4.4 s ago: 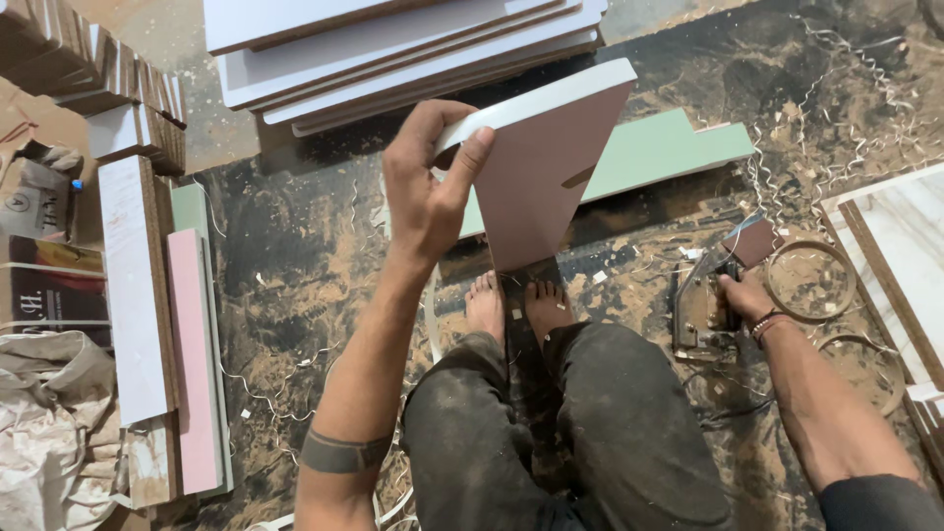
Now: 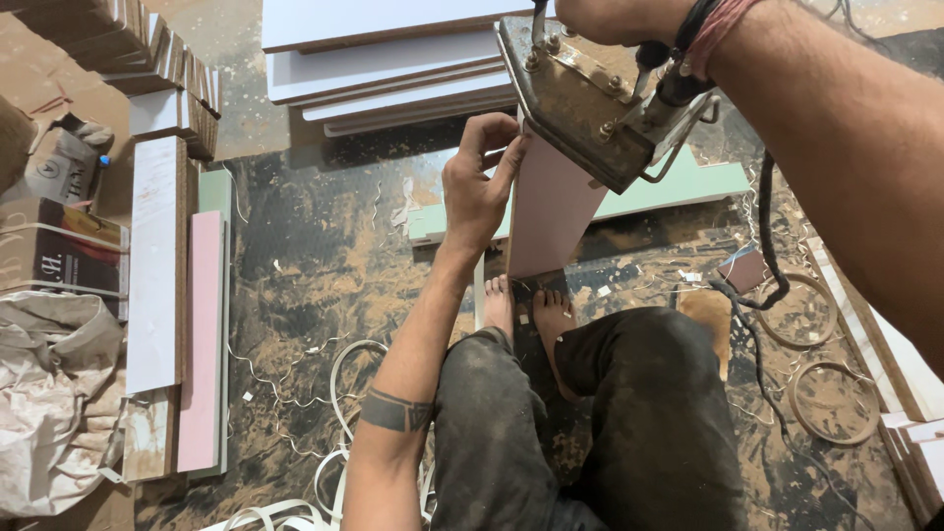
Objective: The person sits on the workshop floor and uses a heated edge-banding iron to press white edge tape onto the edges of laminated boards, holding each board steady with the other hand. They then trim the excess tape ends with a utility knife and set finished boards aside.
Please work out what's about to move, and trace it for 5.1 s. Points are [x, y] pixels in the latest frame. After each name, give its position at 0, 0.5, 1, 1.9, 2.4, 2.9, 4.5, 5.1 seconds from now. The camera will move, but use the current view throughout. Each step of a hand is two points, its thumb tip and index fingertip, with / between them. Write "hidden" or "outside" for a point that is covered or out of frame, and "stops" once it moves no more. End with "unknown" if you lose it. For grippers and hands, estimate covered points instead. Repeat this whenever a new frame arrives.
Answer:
pink laminated board: [549, 207] [550, 204] [551, 205] [553, 204] [551, 207] [567, 184] [571, 181] [564, 200]
metal iron with black handle: hidden [593, 100] [592, 105] [593, 105] [591, 109] [706, 83] [699, 322] [699, 322]
long white edge tape: [479, 288] [481, 287] [483, 281] [482, 281] [484, 284] [487, 271] [501, 258] [484, 284]
left hand: [526, 141]/[514, 127] [525, 138]/[513, 127] [524, 140]/[505, 126] [521, 142]/[492, 121] [523, 147]/[492, 133] [528, 151]/[514, 115] [523, 154]/[521, 121] [529, 163]/[526, 146]

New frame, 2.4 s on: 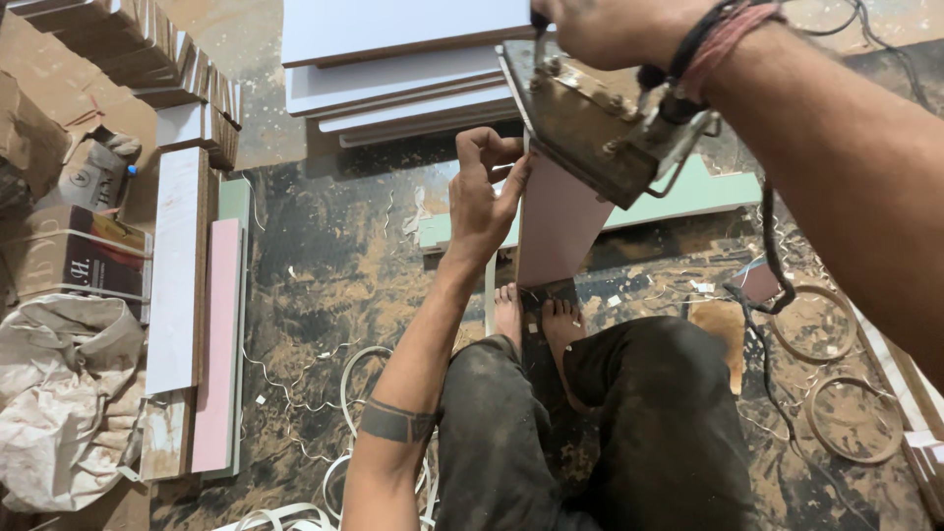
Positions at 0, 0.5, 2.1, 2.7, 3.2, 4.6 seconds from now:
pink laminated board: [556, 217] [572, 194] [576, 191] [569, 210] [564, 231] [571, 217]
metal iron with black handle: [597, 121] [709, 96] [711, 333] stops
long white edge tape: [490, 292] [492, 279] [507, 267] [489, 293] [492, 290] [500, 309]
left hand: [529, 158]/[498, 144] [533, 162]/[519, 127] [529, 165]/[526, 133] [535, 174]/[532, 157] [522, 187]/[523, 161] [531, 254]/[525, 234]
right hand: [545, 11]/[554, 15] [723, 9]/[739, 23] [576, 73]/[587, 75] [493, 122]/[491, 75] [442, 195]/[412, 116] [562, 205]/[541, 161]

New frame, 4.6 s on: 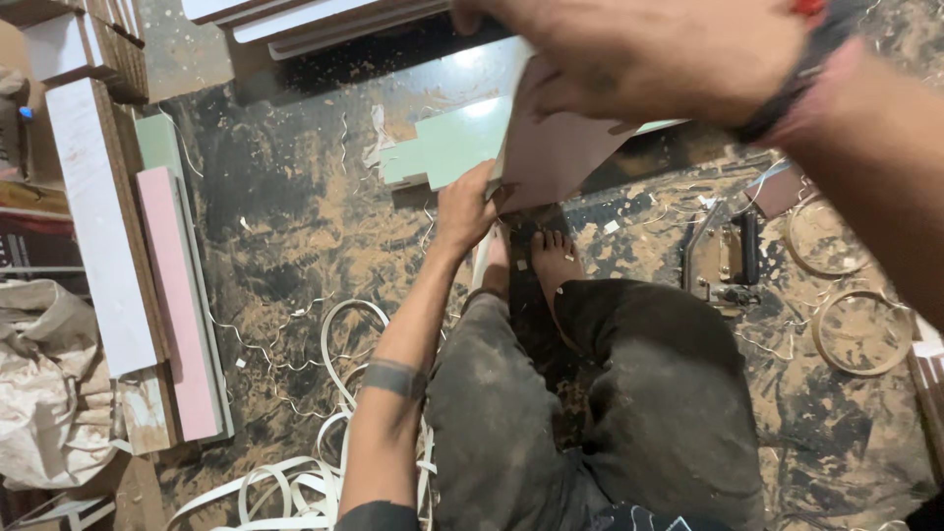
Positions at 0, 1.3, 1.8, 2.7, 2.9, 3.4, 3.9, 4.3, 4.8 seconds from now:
pink laminated board: [558, 148] [531, 201] [564, 198] [555, 200] [555, 201] [553, 201] [549, 201] [553, 201] [503, 209]
metal iron with black handle: [720, 258] [720, 258] [720, 258] [724, 254] [743, 204] [683, 166] [649, 164] [686, 158] [539, 190]
long white edge tape: [481, 258] [296, 248] [307, 243] [306, 245] [305, 246] stops
left hand: [513, 190]/[503, 165] [374, 236]/[373, 220] [544, 208]/[544, 182] [545, 205]/[542, 192] [545, 204]/[542, 191] [547, 205]/[543, 191] [545, 204]/[541, 190] [547, 205]/[542, 191] [480, 214]/[477, 201]
right hand: [543, 144]/[511, 83] [622, 184]/[624, 175] [617, 190]/[619, 176] [741, 211]/[737, 231] [771, 163]/[763, 183] [678, 122]/[691, 131] [641, 124]/[659, 125] [689, 113]/[713, 119] [521, 152]/[545, 154]

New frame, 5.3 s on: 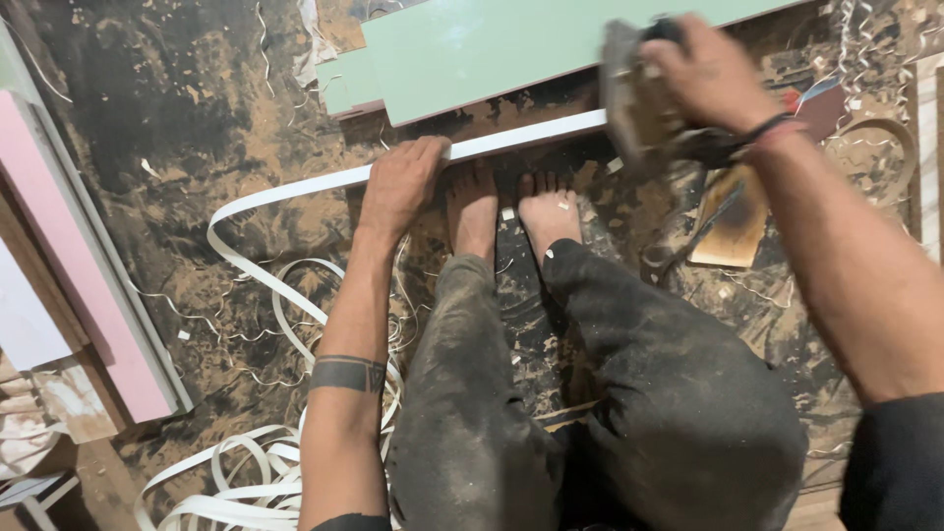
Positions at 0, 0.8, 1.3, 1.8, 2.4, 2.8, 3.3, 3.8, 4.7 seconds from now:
pink laminated board: [546, 139] [577, 131] [545, 144] [616, 122] [616, 120] [569, 134] [575, 131] [583, 129] [594, 127]
metal iron with black handle: [646, 100] [492, 145] [632, 112] [836, 73] [510, 143] [460, 151] [422, 158] stops
long white edge tape: [215, 221] [218, 221] [227, 227] [288, 230] [266, 238] [249, 241] [244, 257] [242, 273] [270, 321]
left hand: [438, 161]/[442, 145] [411, 174]/[422, 153] [395, 175]/[405, 157] [469, 160]/[473, 143] [440, 167]/[442, 149] [394, 172]/[391, 155] [391, 164]/[382, 162] [393, 162]/[388, 164] [354, 217]/[336, 193]
right hand: [648, 44]/[663, 31] [472, 112]/[495, 102] [624, 65]/[632, 40] outside/[861, 24] [493, 104]/[521, 94] [430, 110]/[459, 98] [398, 116]/[429, 101] [395, 119]/[426, 105] [393, 122]/[422, 105]

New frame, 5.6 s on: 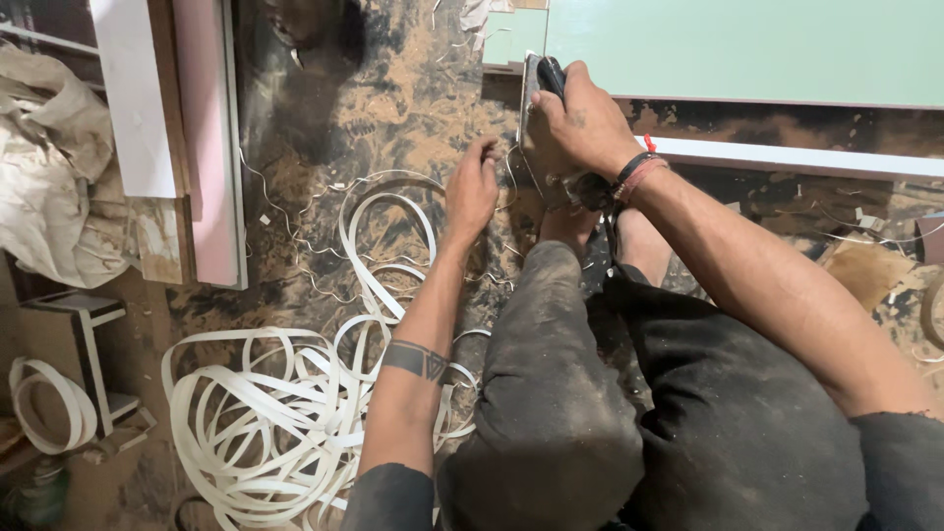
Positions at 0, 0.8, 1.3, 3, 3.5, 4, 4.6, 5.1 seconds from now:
pink laminated board: [752, 159] [758, 162] [768, 163] [789, 162] [738, 161] [776, 154] [795, 151] [747, 161]
metal iron with black handle: [558, 136] outside [890, 164] [886, 311] [902, 294] stops
left hand: [488, 158]/[492, 137] [522, 145]/[524, 135] stops
right hand: [539, 94]/[570, 89] outside [886, 118]/[920, 104] [897, 273]/[898, 283] [926, 130]/[924, 154] [618, 128]/[638, 103] [792, 236]/[802, 235] [626, 218]/[633, 200]

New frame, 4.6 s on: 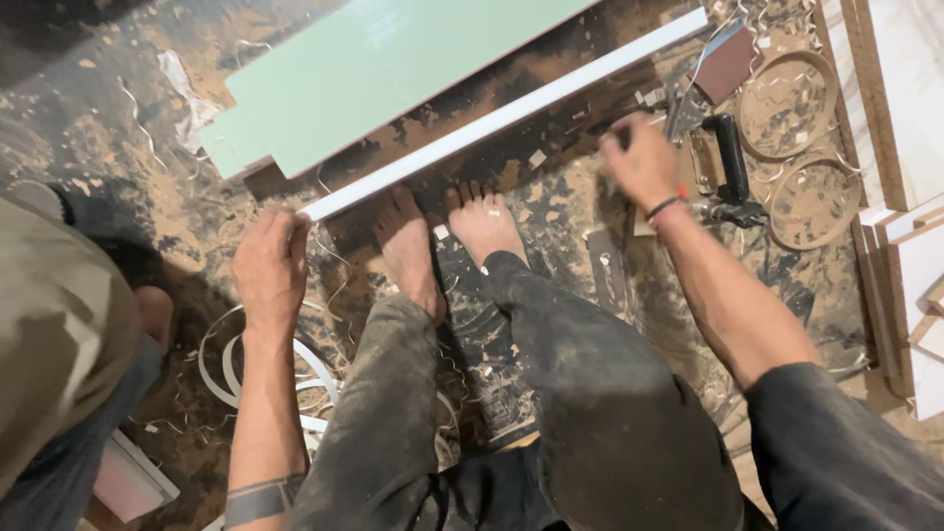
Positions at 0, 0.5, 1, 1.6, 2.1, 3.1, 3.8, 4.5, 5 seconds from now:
pink laminated board: [506, 122] [504, 129] [510, 128] [525, 116] [518, 124] [503, 134] [500, 140] [500, 243] [377, 421]
left hand: [305, 226]/[300, 224] [308, 229]/[300, 226] [310, 238]/[309, 228] [355, 214]/[333, 168] [344, 223]/[324, 193] [339, 228]/[314, 206] [302, 199]/[287, 184] [68, 437]/outside [115, 482]/[87, 461]
right hand: [603, 147]/[612, 139] [465, 215]/[461, 195] [337, 176]/[355, 150] [438, 108]/[459, 115] [397, 148]/[424, 138] [597, 51]/[597, 20] [530, 78]/[545, 39] outside [775, 399]/[742, 321]

